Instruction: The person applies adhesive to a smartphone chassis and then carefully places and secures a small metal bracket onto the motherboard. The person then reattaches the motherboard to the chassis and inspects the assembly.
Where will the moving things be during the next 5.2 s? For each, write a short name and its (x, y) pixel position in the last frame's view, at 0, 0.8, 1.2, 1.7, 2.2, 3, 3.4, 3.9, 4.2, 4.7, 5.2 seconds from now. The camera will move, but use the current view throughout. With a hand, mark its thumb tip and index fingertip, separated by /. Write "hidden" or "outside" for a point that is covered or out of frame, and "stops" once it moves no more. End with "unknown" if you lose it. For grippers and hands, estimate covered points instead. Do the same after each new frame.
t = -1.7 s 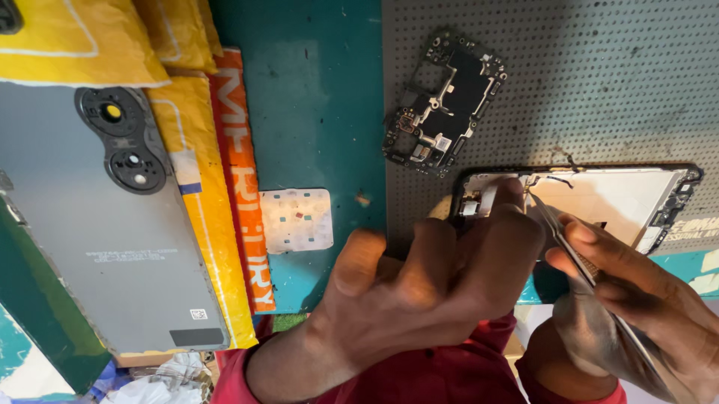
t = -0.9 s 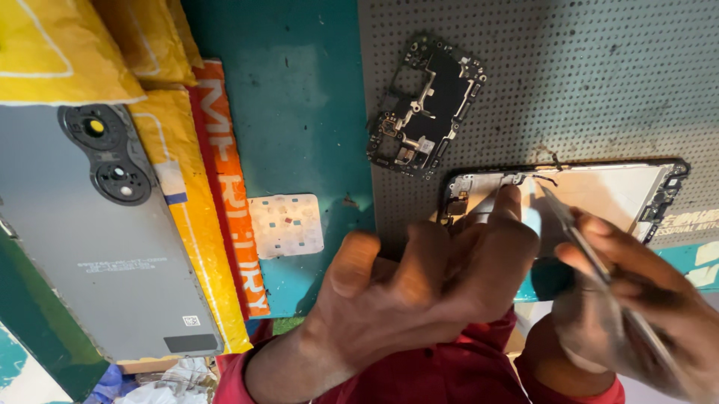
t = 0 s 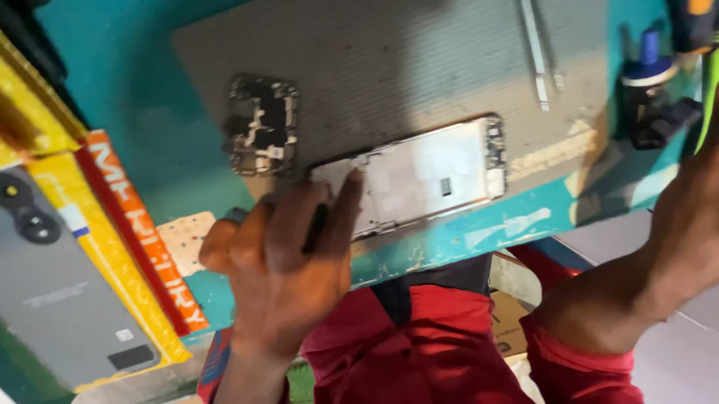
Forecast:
black glue tube with blue nozzle: (647, 99) (662, 191) (477, 300) (454, 306) (477, 299) (531, 167) (513, 158) (498, 153) (487, 155) (473, 162) (470, 168)
blue glue cap with pin: (649, 45) hidden hidden hidden hidden (405, 205) (429, 138) (449, 129) (460, 123) (471, 145) hidden
left hand: (335, 203)/(356, 177) (469, 317)/(461, 257) (463, 349)/(441, 311) (455, 361)/(427, 301) (444, 348)/(433, 327) (375, 253)/(357, 246) (379, 170)/(368, 157) (385, 173)/(374, 152) (372, 175)/(361, 161) (369, 186)/(363, 176) (363, 215)/(351, 196)
right hand: (693, 112)/(688, 92) (616, 187)/(622, 170) (492, 309)/(529, 270) (468, 263)/(474, 247) (480, 283)/(499, 256) (540, 195)/(524, 182) (519, 183)/(511, 155) (509, 175)/(497, 153) (499, 178)/(493, 154) (475, 177)/(478, 152) (478, 175)/(482, 150)

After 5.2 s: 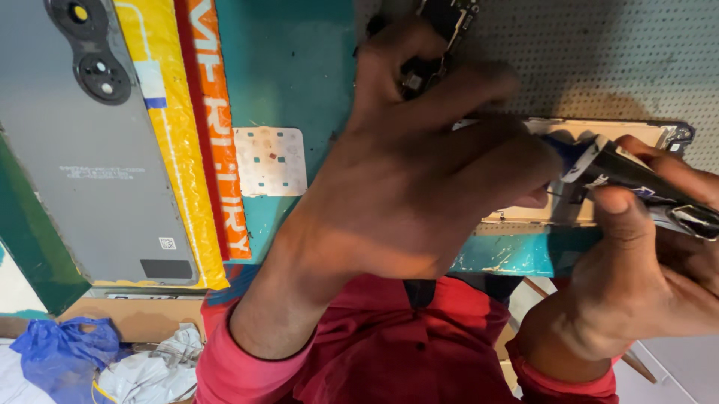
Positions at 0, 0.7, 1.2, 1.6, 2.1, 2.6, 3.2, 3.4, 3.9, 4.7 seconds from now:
black glue tube with blue nozzle: (629, 177) (682, 161) (652, 175) (627, 177) (607, 175) (608, 178) (606, 182) (604, 182) (614, 183) (626, 185)
blue glue cap with pin: hidden hidden (545, 192) (538, 196) (533, 198) (534, 200) (528, 206) (526, 207) (530, 210) hidden
left hand: (527, 200)/(517, 167) (522, 180)/(515, 161) (522, 194)/(507, 180) (507, 191)/(503, 180) (513, 194)/(508, 181) (522, 200)/(509, 188) (515, 206)/(499, 197) (515, 210)/(501, 197) (514, 208)/(498, 204) (503, 212)/(495, 202)
right hand: (644, 190)/(659, 160) (652, 196)/(667, 165) (624, 192)/(660, 172) (604, 183)/(650, 168) (602, 177)/(626, 171) (605, 185)/(633, 174) (611, 181)/(627, 170) (613, 174)/(628, 172) (616, 171)/(627, 171) (613, 182)/(639, 169)

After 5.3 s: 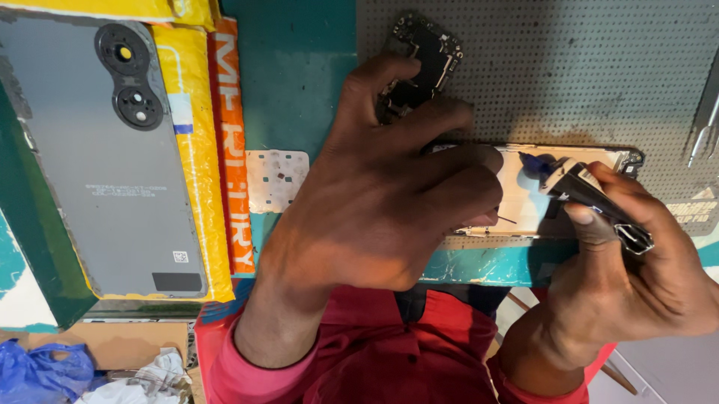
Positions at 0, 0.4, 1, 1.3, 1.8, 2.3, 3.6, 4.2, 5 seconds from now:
black glue tube with blue nozzle: (591, 199) (615, 204) (603, 202) (597, 202) (597, 202) hidden (565, 204) (617, 244) (678, 293)
blue glue cap with pin: hidden hidden hidden hidden hidden hidden (498, 219) (506, 227) (585, 309)
left hand: (479, 211)/(465, 207) (476, 211)/(468, 206) (478, 216)/(466, 209) (476, 218)/(469, 209) (476, 215)/(463, 208) (481, 217)/(466, 212) (487, 225)/(476, 207) (507, 231)/(489, 213) (596, 325)/(607, 301)
right hand: (580, 203)/(597, 190) (597, 198)/(620, 196) (584, 197)/(606, 194) (577, 196)/(601, 194) (582, 205)/(603, 193) (593, 216)/(610, 209) (558, 199)/(586, 186) (672, 263)/(694, 245) (676, 307)/(697, 274)

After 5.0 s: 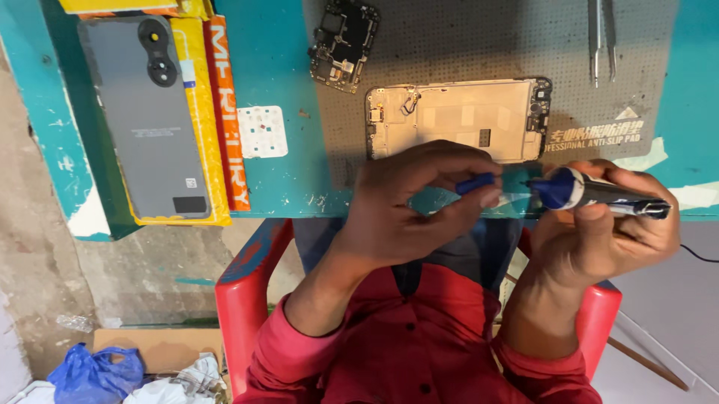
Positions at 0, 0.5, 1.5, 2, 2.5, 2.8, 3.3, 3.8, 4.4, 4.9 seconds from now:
black glue tube with blue nozzle: (601, 195) (610, 187) (607, 189) (606, 192) (600, 200) (594, 206) (642, 209) (663, 213) (647, 218) (639, 220)
blue glue cap with pin: (475, 183) (500, 181) (502, 179) (499, 180) (491, 177) (499, 186) (561, 213) (617, 217) (593, 206) (577, 205)
left hand: (489, 198)/(488, 170) (516, 199)/(513, 175) (520, 196)/(516, 173) (516, 196)/(512, 173) (506, 194)/(508, 180) (510, 203)/(520, 177) (588, 231)/(597, 201) (629, 240)/(651, 209) (603, 227)/(630, 201) (588, 229)/(620, 196)
right hand: (594, 203)/(620, 179) (610, 196)/(622, 170) (603, 200)/(616, 176) (603, 200)/(619, 179) (589, 207)/(615, 183) (590, 211)/(615, 190) (634, 206)/(650, 190) (647, 214)/(664, 193) (635, 213)/(657, 197) (630, 212)/(652, 198)

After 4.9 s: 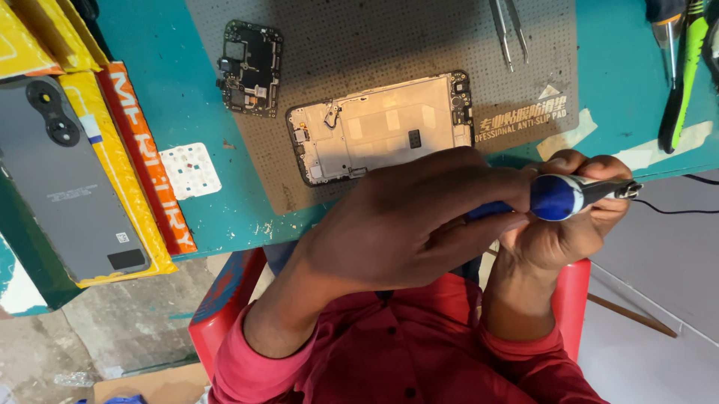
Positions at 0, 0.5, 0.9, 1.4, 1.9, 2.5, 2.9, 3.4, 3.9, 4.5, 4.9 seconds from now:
black glue tube with blue nozzle: (579, 195) (580, 197) (579, 197) (577, 201) (576, 224) (596, 204) (603, 215) (613, 94) hidden hidden hidden
blue glue cap with pin: (489, 210) (494, 210) (491, 209) (492, 209) (465, 208) (520, 151) (554, 115) (587, 81) hidden hidden hidden
left hand: (506, 230)/(522, 197) (511, 230)/(525, 197) (509, 230)/(522, 194) (498, 224)/(516, 195) (481, 224)/(481, 206) (515, 231)/(523, 204) (524, 223)/(558, 192) (392, 204)/(390, 187) (306, 138)/(286, 98) (317, 111)/(308, 76) (311, 107)/(310, 73)
right hand: (569, 188)/(586, 171) (569, 187)/(589, 172) (569, 186)/(590, 172) (574, 193)/(598, 175) (579, 215)/(598, 196) (594, 211)/(604, 189) (585, 223)/(601, 191) (624, 117)/(602, 106) (538, 129)/(555, 110) (355, 135)/(361, 88) (362, 114)/(335, 94)

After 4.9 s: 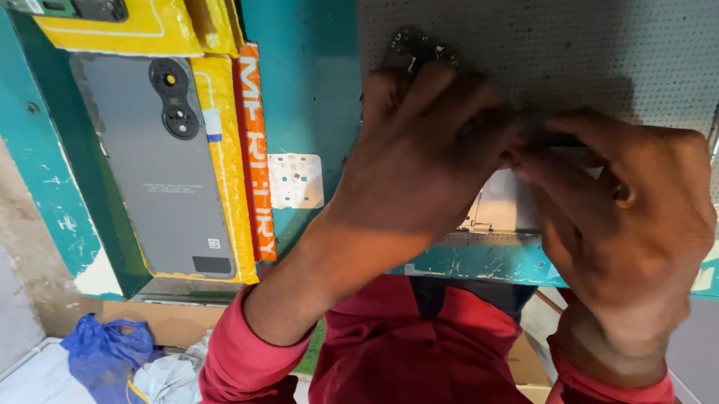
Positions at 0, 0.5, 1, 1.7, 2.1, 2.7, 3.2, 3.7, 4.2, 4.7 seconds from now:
left hand: (500, 163)/(520, 125) (455, 194)/(462, 164) (450, 183)/(454, 161) (455, 194)/(467, 159) (449, 185)/(460, 148) (434, 178)/(439, 143) (434, 177)/(434, 147) (429, 176)/(432, 150) (426, 176)/(430, 147) (425, 182)/(429, 147)
right hand: (538, 174)/(530, 152) (532, 179)/(539, 157) (525, 165)/(539, 159) (539, 163)/(550, 146) (516, 184)/(523, 176) (531, 174)/(518, 167) (528, 178)/(521, 171) (546, 180)/(531, 179) (550, 180)/(523, 172) (552, 175)/(524, 164)

